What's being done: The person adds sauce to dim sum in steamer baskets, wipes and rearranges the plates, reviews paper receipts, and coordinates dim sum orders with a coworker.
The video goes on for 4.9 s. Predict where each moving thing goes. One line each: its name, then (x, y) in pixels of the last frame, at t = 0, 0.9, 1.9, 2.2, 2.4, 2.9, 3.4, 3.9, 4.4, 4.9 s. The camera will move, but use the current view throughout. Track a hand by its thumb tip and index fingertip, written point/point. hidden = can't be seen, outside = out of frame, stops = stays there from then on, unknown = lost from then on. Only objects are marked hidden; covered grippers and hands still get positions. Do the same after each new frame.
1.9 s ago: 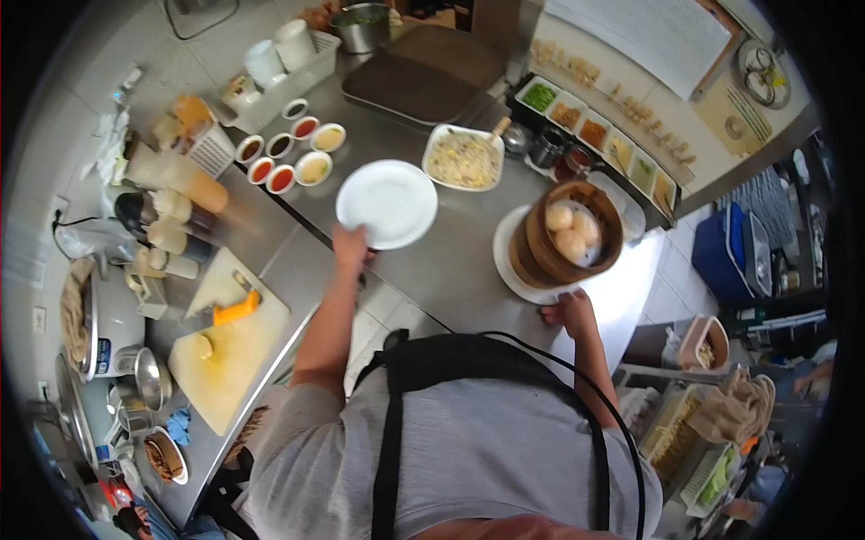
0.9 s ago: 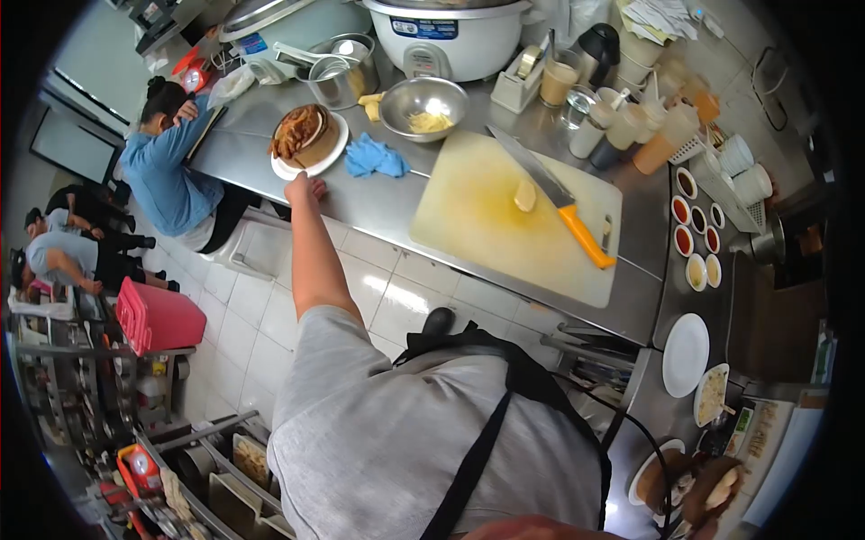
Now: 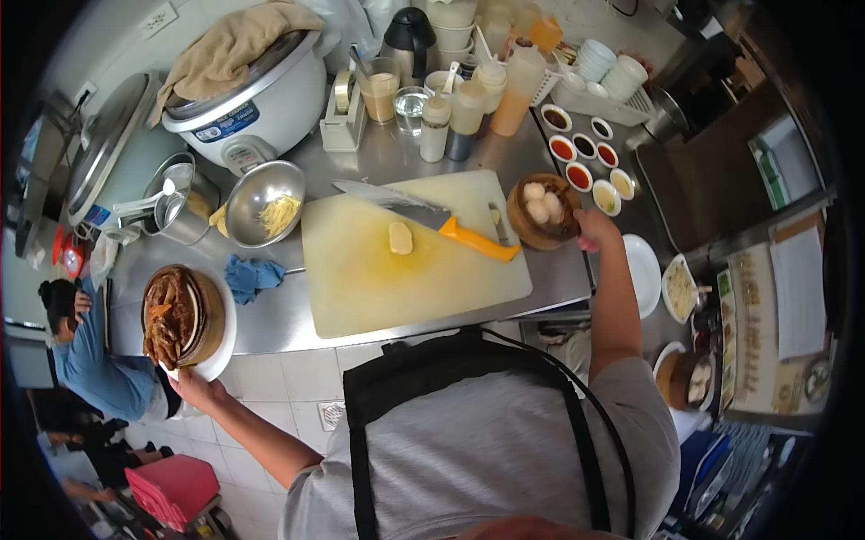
bamboo steamer with chicken feet: (181, 317) (391, 211) (390, 180) (380, 188) (379, 187) (395, 183) (412, 177) (430, 183) (640, 243) (707, 299)
white serving plate: (196, 325) (386, 228) (390, 199) (382, 206) (379, 205) (389, 202) (407, 194) (430, 203) (633, 259) (698, 303)
white-capped squeeze bottle of reddish-brown sauce: (489, 84) (489, 84) (489, 87) (484, 85) (495, 89) (509, 105) (492, 118) (500, 105) (500, 121) (500, 121)
left hand: (184, 363)/(169, 355) (349, 255)/(330, 237) (348, 220)/(332, 198) (338, 227)/(321, 207) (337, 232)/(321, 208) (347, 220)/(335, 198) (360, 207)/(352, 180) (384, 210)/(367, 177) (607, 245)/(606, 214) (689, 282)/(690, 267)
right hand: (575, 212)/(580, 229) (478, 135)/(459, 122) (484, 102)/(511, 83) (472, 94)/(506, 78) (476, 92)/(509, 86) (487, 128)/(457, 117) (496, 128)/(502, 87) (502, 121)/(536, 98) (732, 317)/(731, 317) (724, 326)/(721, 325)

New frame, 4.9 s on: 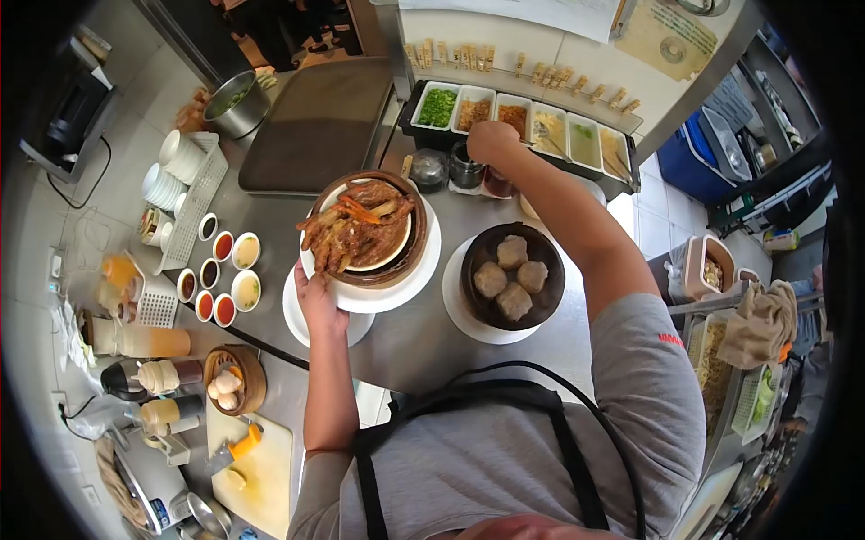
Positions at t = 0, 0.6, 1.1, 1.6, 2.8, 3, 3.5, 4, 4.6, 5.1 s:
bamboo steamer with three shrimp dumplings: (232, 379) (232, 379) (232, 379) (232, 379) (232, 379) (232, 379) (232, 379) (232, 379) (223, 361) (233, 379)
bamboo steamer with chicken feet: (369, 228) (403, 198) (414, 187) (391, 196) (427, 181) (420, 182) (358, 213) (221, 372) (196, 446) (187, 426)
white serving plate: (372, 246) (400, 213) (411, 206) (394, 215) (425, 198) (418, 199) (363, 234) (233, 387) (205, 456) (198, 436)
metal spoon: hidden (481, 123) (457, 121) hidden (461, 144) (434, 159) hidden hidden hidden hidden
left hand: (324, 267)/(310, 250) (359, 236)/(345, 215) (367, 227)/(353, 204) (352, 237)/(335, 215) (382, 219)/(368, 196) (375, 221)/(361, 198) (322, 260)/(299, 245) (224, 417)/(205, 404) (210, 480)/(198, 474) (196, 464)/(182, 454)
right hand: (479, 147)/(480, 146) (523, 121)/(527, 128) (508, 110)/(507, 122) (520, 139)/(530, 141) (513, 142)/(523, 156) (482, 162)/(497, 157) (554, 160)/(562, 163) (294, 216)/(307, 206) (232, 350)/(233, 337) (241, 365)/(249, 359)

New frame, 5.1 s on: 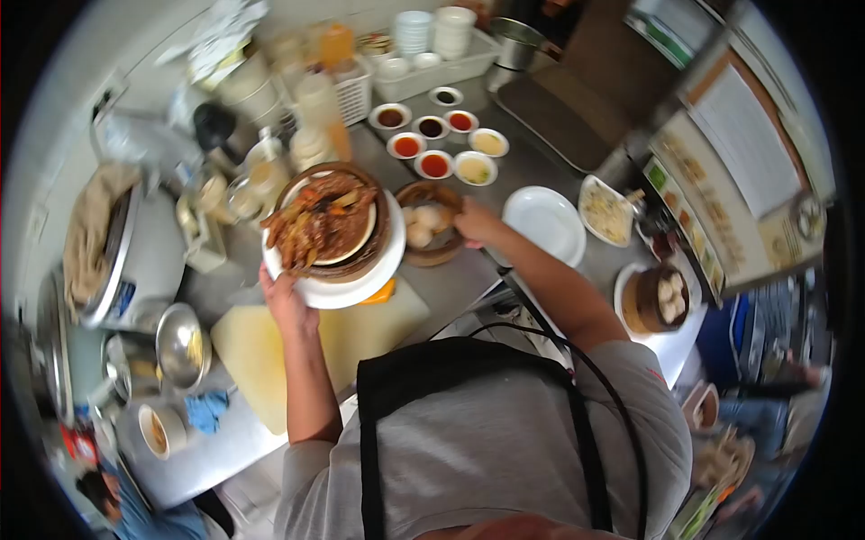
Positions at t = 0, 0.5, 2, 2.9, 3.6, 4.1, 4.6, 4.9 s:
bamboo steamer with chicken feet: (331, 223) (517, 199) (667, 231) stops
white serving plate: (335, 243) (519, 220) (656, 240) stops
small metal tongs: hidden hidden (708, 211) (679, 208) (677, 216) (667, 220) (680, 228) (681, 226)
left hand: (293, 273)/(273, 249) (483, 228)/(462, 191) (635, 227)/(630, 204) stops
right hand: (455, 217)/(455, 219) (691, 209)/(689, 211) (732, 230)/(729, 211) (709, 209)/(703, 201) (707, 218)/(703, 217) (699, 227)/(693, 221) (711, 230)/(707, 230) (710, 227)/(707, 221)

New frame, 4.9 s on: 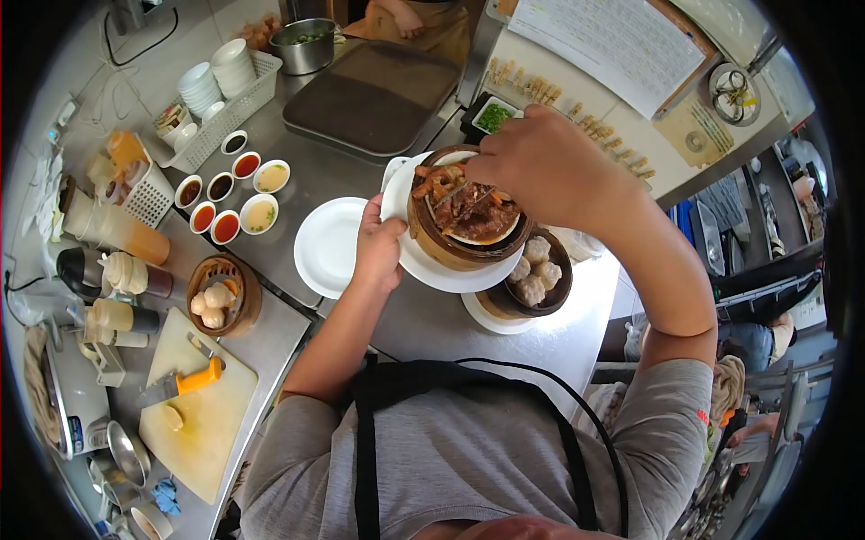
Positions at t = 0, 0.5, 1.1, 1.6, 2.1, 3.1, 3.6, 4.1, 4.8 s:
bamboo steamer with three shrimp dumplings: (222, 296) (222, 296) (222, 296) (222, 296) (222, 296) (222, 296) (222, 296) (231, 272) (160, 259)
bamboo steamer with chicken feet: (468, 207) (470, 209) (472, 207) (465, 204) (476, 211) (468, 218) (354, 245) (188, 352) (163, 345)
white serving plate: (451, 225) (452, 227) (452, 227) (450, 223) (458, 229) (463, 239) (351, 272) (196, 370) (170, 361)
small metal tongs: (464, 198) (443, 173) (441, 168) (451, 201) (462, 194) hidden hidden hidden hidden
left hand: (403, 225)/(396, 192) (404, 227)/(398, 193) (405, 226)/(398, 192) (402, 223)/(395, 192) (412, 227)/(405, 196) (426, 244)/(412, 210) (307, 308)/(282, 281) (177, 416)/(158, 399) (150, 396)/(138, 381)
right hand: (510, 183)/(497, 177) (490, 167)/(480, 162) (478, 152)/(469, 152) (494, 187)/(488, 188) (505, 183)/(497, 177) (661, 200)/(660, 198) (600, 138)/(600, 129) (229, 282)/(250, 260) (154, 241)/(161, 226)

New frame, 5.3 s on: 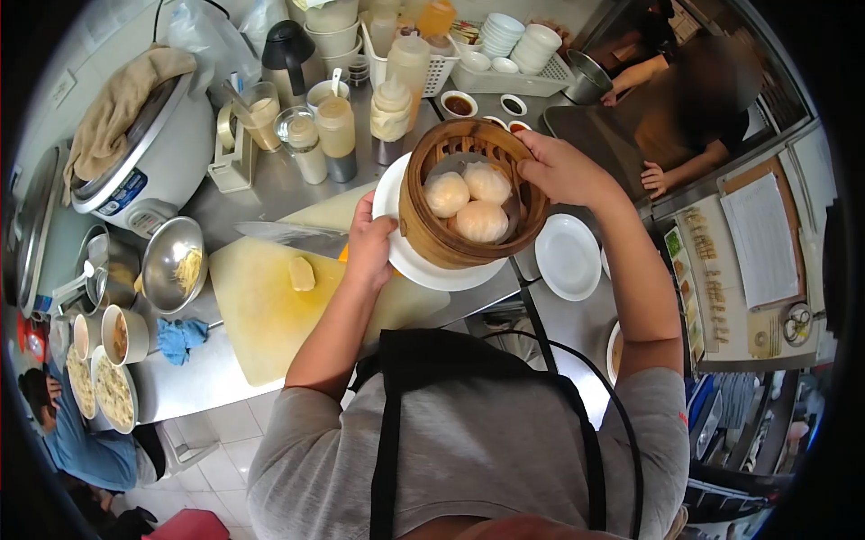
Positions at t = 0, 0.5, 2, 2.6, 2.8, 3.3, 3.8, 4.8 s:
bamboo steamer with three shrimp dumplings: (474, 190) (506, 191) (626, 142) (624, 145) (634, 147) (692, 140) (692, 140) hidden
bamboo steamer with chicken feet: (450, 243) (483, 241) (626, 160) (620, 161) (629, 160) (689, 148) (689, 148) hidden
white serving plate: (435, 236) (470, 231) (621, 158) (618, 159) (627, 158) (685, 146) (685, 146) hidden
paper order receipt: hidden hidden hidden outside outside outside (622, 108) (481, 233)
left hand: (392, 223)/(390, 190) (422, 212)/(420, 183) (592, 91)/(587, 85) outside outside (681, 4)/(676, 1) (606, 148)/(610, 130) (471, 262)/(471, 236)
right hand: (525, 163)/(513, 151) (557, 172)/(549, 159) (633, 178)/(629, 173) (628, 180)/(617, 180) (639, 175)/(624, 178) (681, 163)/(674, 159) (625, 127)/(618, 114) (485, 254)/(475, 248)

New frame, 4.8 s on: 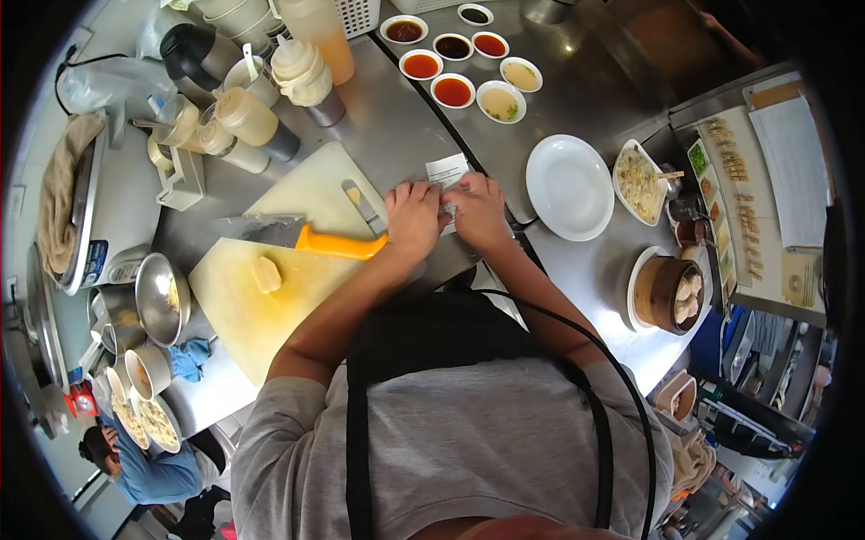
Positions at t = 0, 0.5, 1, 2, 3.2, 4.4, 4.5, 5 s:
paper order receipt: (449, 184) (455, 196) hidden outside hidden hidden hidden hidden
dark bamboo steamer with four siomai: (679, 296) (679, 296) (679, 296) (679, 296) (679, 296) (677, 285) (677, 279) (724, 297)
right hand: (461, 205)/(448, 200) (488, 191)/(481, 185) (453, 216)/(453, 201) (459, 219)/(459, 208) (666, 302)/(638, 293) (697, 298)/(692, 292) (693, 295)/(690, 291) (731, 315)/(724, 312)

